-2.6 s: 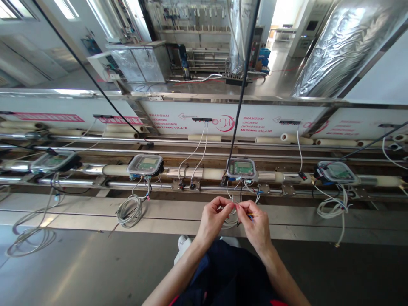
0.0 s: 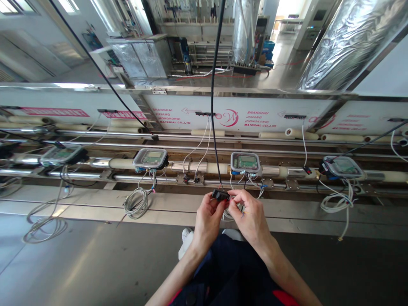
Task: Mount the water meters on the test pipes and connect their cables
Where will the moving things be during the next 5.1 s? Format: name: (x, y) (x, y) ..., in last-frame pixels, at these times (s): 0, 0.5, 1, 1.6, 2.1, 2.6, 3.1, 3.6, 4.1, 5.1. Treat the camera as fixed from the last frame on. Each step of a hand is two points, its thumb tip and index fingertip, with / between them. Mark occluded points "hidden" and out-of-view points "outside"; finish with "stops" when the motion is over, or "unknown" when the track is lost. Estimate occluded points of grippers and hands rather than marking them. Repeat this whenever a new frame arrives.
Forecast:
black and red terminal clip on black cord: (220, 196) (220, 194) (221, 194) (222, 193) (219, 194) (216, 197) (217, 191) (210, 184) stops
thin black meter cable: (232, 202) (232, 202) (232, 202) (235, 205) (233, 206) (232, 206) (230, 211) (224, 205) stops
left hand: (228, 201)/(223, 194) (227, 200)/(221, 195) (225, 199)/(224, 192) (224, 198)/(226, 192) (220, 196)/(219, 192) (198, 184)/(198, 177) (201, 182)/(197, 178) (199, 182)/(198, 179) (206, 183)/(200, 181) (203, 183)/(198, 182)
right hand: (233, 202)/(231, 206) (233, 198)/(230, 201) (232, 200)/(229, 203) (231, 200)/(229, 204) (229, 206)/(230, 203) (226, 206)/(226, 208) (221, 196)/(221, 200) (212, 190)/(212, 193) (210, 187)/(214, 193) (212, 191)/(214, 189)

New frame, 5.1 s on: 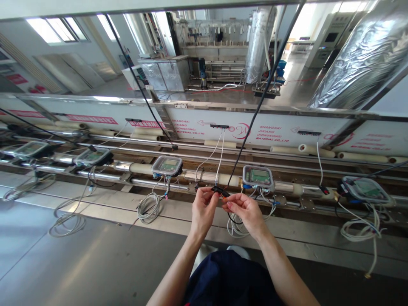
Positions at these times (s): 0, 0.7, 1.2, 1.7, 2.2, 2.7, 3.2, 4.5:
black and red terminal clip on black cord: (226, 195) (231, 192) (230, 190) (232, 189) stops
thin black meter cable: (234, 219) (235, 214) (233, 211) (233, 211) (246, 213) stops
left hand: (218, 194)/(213, 192) (223, 194)/(219, 192) (222, 195)/(219, 193) (224, 197)/(221, 192) (211, 209)/(209, 203) (172, 223)/(175, 218) (105, 248)/(111, 247) (179, 233)/(181, 237)
right hand: (228, 203)/(229, 201) (229, 196)/(229, 200) (228, 195)/(228, 199) (229, 194)/(228, 198) (225, 204)/(220, 198) (208, 212)/(206, 205) (165, 215)/(163, 214) (190, 239)/(191, 246)

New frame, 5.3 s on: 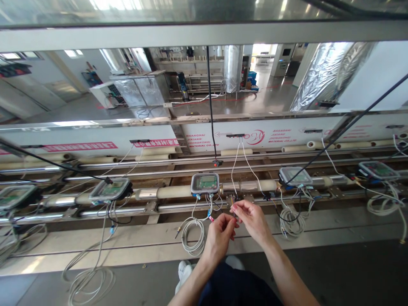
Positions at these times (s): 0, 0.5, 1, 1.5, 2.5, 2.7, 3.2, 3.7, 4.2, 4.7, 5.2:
black and red terminal clip on black cord: (217, 163) (217, 163) (217, 163) (217, 163) (217, 163) (217, 163) (216, 163) (220, 179) (220, 189) (216, 188) (216, 190)
thin black meter cable: (233, 218) (230, 218) (229, 217) (233, 216) (227, 205) (227, 204) (239, 204) (239, 203) (230, 199) stops
left hand: (236, 219)/(236, 225) (230, 205)/(228, 209) (225, 206)/(226, 212) (233, 218)/(233, 220) (224, 201)/(225, 204) (225, 201)/(224, 204) (219, 173)/(221, 162) (220, 182)/(217, 176) (222, 193)/(215, 187) (223, 193)/(212, 191) (222, 195)/(210, 195)
right hand: (233, 206)/(232, 210) (230, 212)/(229, 217) (231, 212)/(229, 215) (232, 206)/(231, 211) (230, 203)/(228, 207) (230, 203)/(228, 207) (240, 195)/(239, 199) (241, 192)/(239, 197) (232, 189)/(230, 192) (231, 195)/(231, 200) (228, 196)/(229, 203)

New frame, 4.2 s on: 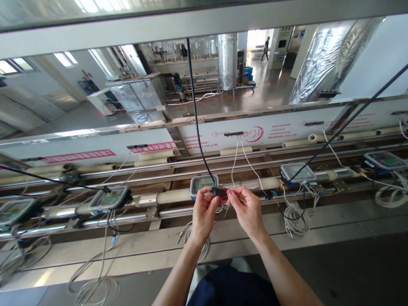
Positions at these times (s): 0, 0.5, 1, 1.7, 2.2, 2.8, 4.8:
black and red terminal clip on black cord: (218, 192) (215, 192) (214, 195) (215, 195) (217, 194) (218, 195) (246, 187)
thin black meter cable: (228, 203) (228, 205) (226, 206) (224, 206) (225, 205) (224, 205) (242, 200)
left hand: (220, 197)/(213, 191) (221, 198)/(210, 196) (220, 200)/(207, 200) (216, 200)/(208, 197) (217, 201)/(210, 199) (218, 202)/(211, 201) unknown
right hand: (230, 193)/(228, 195) (229, 199)/(230, 204) (226, 201)/(228, 207) (225, 202)/(223, 205) (226, 202)/(224, 207) (226, 203)/(224, 207) (248, 202)/(242, 203)

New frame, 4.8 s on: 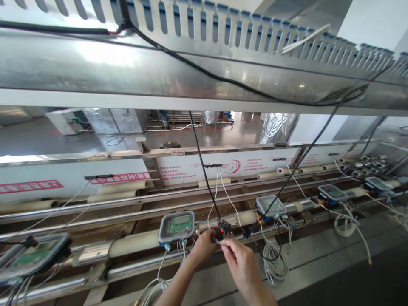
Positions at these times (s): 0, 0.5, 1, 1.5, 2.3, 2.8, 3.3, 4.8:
black and red terminal clip on black cord: (224, 227) (216, 223) (213, 226) (209, 228) (211, 223) (208, 223) (209, 223) (218, 220)
small terminal clip on white cord: hidden (193, 237) (191, 243) (195, 243) (197, 238) (200, 237) (201, 236) (217, 231)
thin black meter cable: (220, 243) (211, 249) (207, 253) (205, 257) (207, 252) (206, 250) (206, 249) (207, 246)
right hand: (226, 246)/(220, 247) (219, 244)/(214, 243) (216, 251)/(210, 252) (213, 256)/(206, 256) (215, 249)/(210, 249) (211, 249)/(207, 250) (211, 247)/(207, 247) (217, 243)/(211, 239)

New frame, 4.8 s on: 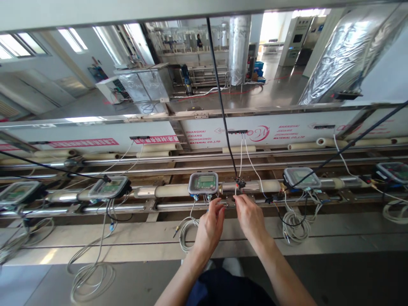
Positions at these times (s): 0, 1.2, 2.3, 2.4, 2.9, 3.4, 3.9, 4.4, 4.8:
black and red terminal clip on black cord: (240, 183) (223, 170) stops
thin black meter cable: (120, 218) hidden (129, 229) (123, 233) (43, 261) (52, 244) (38, 247) (32, 255) (40, 258)
coiled grey meter cable: (92, 281) (92, 281) (67, 281) (61, 284) (48, 288) stops
left hand: (223, 210)/(222, 201) outside (52, 274)/(62, 283) (48, 279)/(53, 292) (20, 253)/(39, 256) (30, 256)/(38, 265) (9, 241)/(23, 245) (5, 239)/(24, 240) (15, 242)/(27, 245)
right hand: (237, 201)/(232, 197) outside (130, 237)/(130, 242) (121, 242)/(122, 249) (49, 258)/(58, 266) (18, 250)/(34, 250) outside/(17, 254) (5, 249)/(24, 249) (20, 249)/(38, 245)

